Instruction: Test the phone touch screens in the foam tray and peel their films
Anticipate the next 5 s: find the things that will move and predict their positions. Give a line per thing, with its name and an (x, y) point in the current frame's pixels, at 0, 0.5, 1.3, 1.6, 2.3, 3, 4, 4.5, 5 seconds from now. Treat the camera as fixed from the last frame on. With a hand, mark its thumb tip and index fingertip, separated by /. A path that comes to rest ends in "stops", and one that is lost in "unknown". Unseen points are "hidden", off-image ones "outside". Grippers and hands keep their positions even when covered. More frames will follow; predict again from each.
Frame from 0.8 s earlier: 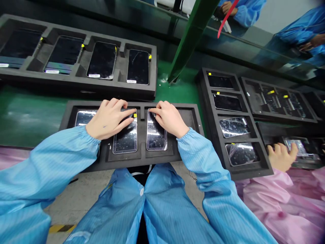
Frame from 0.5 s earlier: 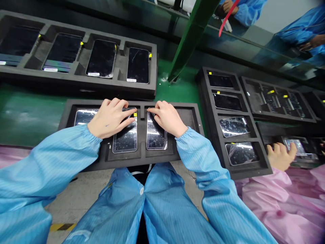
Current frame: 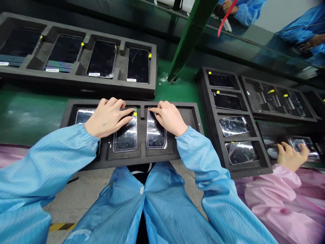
left hand: (131, 118)/(133, 109) (129, 117)/(131, 108) (130, 117)/(132, 108) (132, 118)/(136, 109) (117, 117)/(119, 109) (125, 118)/(126, 109) (125, 117)/(127, 109) (118, 118)/(120, 110) (117, 118)/(118, 109)
right hand: (158, 113)/(150, 110) (160, 112)/(152, 108) (159, 112)/(152, 111) (159, 112)/(152, 111) (167, 112)/(159, 111) (163, 111)/(155, 110) (162, 112)/(153, 110) (169, 112)/(161, 111) (172, 112)/(165, 111)

